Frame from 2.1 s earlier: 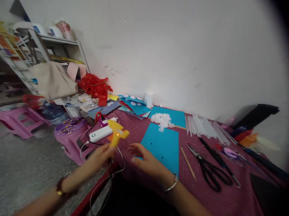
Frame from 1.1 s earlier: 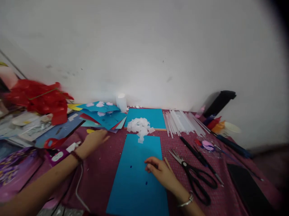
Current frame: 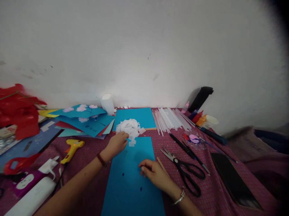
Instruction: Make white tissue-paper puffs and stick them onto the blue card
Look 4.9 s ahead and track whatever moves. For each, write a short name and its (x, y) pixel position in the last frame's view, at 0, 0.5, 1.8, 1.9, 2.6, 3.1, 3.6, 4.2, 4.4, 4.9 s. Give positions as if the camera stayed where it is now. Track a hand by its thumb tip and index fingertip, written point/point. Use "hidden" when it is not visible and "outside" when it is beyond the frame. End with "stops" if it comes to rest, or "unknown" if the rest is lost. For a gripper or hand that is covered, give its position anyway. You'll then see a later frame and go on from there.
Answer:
pointed wooden stick: (161, 164) (161, 164) (164, 170) (164, 168) (143, 142) (137, 138) stops
white tissue square: hidden hidden hidden (115, 146) (125, 145) (126, 145) (126, 147) stops
left hand: (126, 141)/(127, 143) (133, 140)/(133, 142) unknown
right hand: (142, 168)/(138, 168) (143, 170)/(138, 172) (172, 174)/(170, 174) (174, 174)/(170, 174) (140, 138)/(138, 140) (134, 134)/(134, 136) stops

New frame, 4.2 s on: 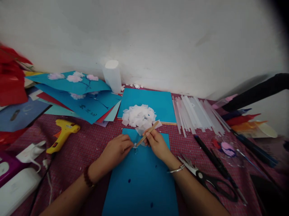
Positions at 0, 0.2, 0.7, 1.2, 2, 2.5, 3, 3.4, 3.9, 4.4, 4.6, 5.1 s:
pointed wooden stick: (147, 134) (149, 133) (149, 134) (157, 131) (172, 156) (173, 156) (177, 158) (166, 172) (169, 172) (174, 160) (172, 159) (163, 147)
white tissue square: (144, 143) (144, 143) (144, 143) (144, 143) (144, 143) (144, 143) (144, 143) (145, 160) (150, 163) (132, 128) (141, 143) (141, 146)
left hand: (132, 147)/(133, 149) (132, 146)/(134, 148) (132, 146)/(134, 148) (129, 143)/(133, 145) (142, 138)/(142, 140) (139, 141)/(140, 142) (143, 147)/(144, 149) (144, 167)/(142, 169) (147, 184)/(156, 176) (141, 134)/(139, 137) (144, 147)/(141, 148) (140, 148)/(140, 152)
right hand: (145, 132)/(144, 137) (149, 130)/(147, 134) (147, 132)/(145, 135) (156, 128)/(153, 130) (170, 152)/(164, 151) (170, 154)/(165, 151) (176, 155)/(171, 152) (159, 177)/(161, 174) (161, 175)/(165, 171) (168, 157)/(164, 155) (168, 156)/(163, 153) (161, 142)/(156, 143)

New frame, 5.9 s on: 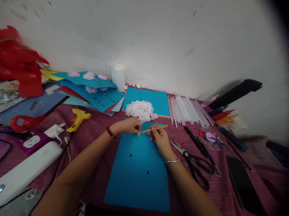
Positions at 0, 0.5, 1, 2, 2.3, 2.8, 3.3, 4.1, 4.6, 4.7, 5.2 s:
pointed wooden stick: (153, 129) (153, 130) (151, 129) (160, 130) (159, 130) (160, 130) (160, 130) (141, 120) stops
white tissue square: hidden hidden hidden hidden (143, 105) (135, 119) (128, 131) (129, 130) (128, 131) (129, 131) (132, 131)
left hand: (137, 131)/(138, 134) (136, 130)/(138, 132) (135, 127)/(138, 129) (148, 114)/(153, 117) (149, 109)/(147, 109) (120, 127)/(121, 129) (127, 133)/(129, 134) (127, 132)/(129, 134) (127, 134)/(129, 136) (129, 134)/(130, 136) (133, 136)/(134, 136)
right hand: (152, 127)/(150, 128) (150, 127)/(149, 129) (149, 127)/(147, 129) (159, 127)/(156, 129) (159, 128)/(156, 129) (160, 128)/(157, 129) (160, 128)/(157, 128) (138, 121)/(136, 123) stops

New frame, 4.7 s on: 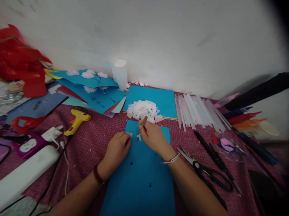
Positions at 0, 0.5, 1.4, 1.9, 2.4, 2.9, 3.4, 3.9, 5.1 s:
pointed wooden stick: (143, 124) (141, 125) (148, 120) (162, 142) (164, 142) (165, 146) (164, 146) (163, 146) (161, 147)
white tissue square: (130, 135) (133, 135) stops
white tissue square: hidden hidden hidden hidden hidden (162, 118) (165, 118) (127, 143) (125, 139)
left hand: (129, 139)/(131, 141) (134, 141)/(136, 141) (133, 137)/(135, 138) (132, 135)/(135, 136) (135, 128)/(137, 128) (162, 116)/(160, 114) (162, 117)/(161, 117) (125, 142)/(125, 143) (125, 138)/(123, 138)
right hand: (141, 125)/(138, 125) (139, 126)/(137, 127) (146, 120)/(143, 122) (162, 141)/(158, 139) (164, 141)/(159, 138) (165, 144)/(160, 143) (165, 145)/(160, 143) (160, 146)/(156, 145) (159, 145)/(155, 144)

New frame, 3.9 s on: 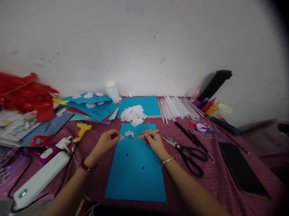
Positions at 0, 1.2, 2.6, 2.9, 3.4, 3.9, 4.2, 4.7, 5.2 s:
white tissue square: (121, 137) (120, 137) (133, 138) (133, 138) (132, 137) (132, 137) (132, 137) (132, 137) (133, 135)
left hand: (119, 137)/(119, 138) (120, 136)/(118, 137) (130, 137)/(131, 139) (131, 136)/(131, 138) (127, 133)/(128, 133) (126, 138)/(129, 133) (128, 139)/(131, 133) (130, 138)/(132, 138) (132, 131)/(133, 134)

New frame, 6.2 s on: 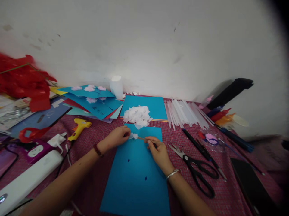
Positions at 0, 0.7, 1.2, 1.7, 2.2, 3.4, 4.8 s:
pointed wooden stick: (148, 140) (149, 140) (147, 141) (159, 139) (157, 143) outside hidden
left hand: (127, 136)/(128, 138) (130, 134)/(131, 136) (130, 134)/(129, 135) (123, 130)/(125, 129) (124, 127)/(120, 131) outside (126, 183)/(130, 168)
right hand: (149, 141)/(144, 140) (148, 141)/(144, 139) (147, 142)/(143, 140) (160, 137)/(156, 139) (158, 139)/(154, 141) outside (140, 123)/(138, 119)

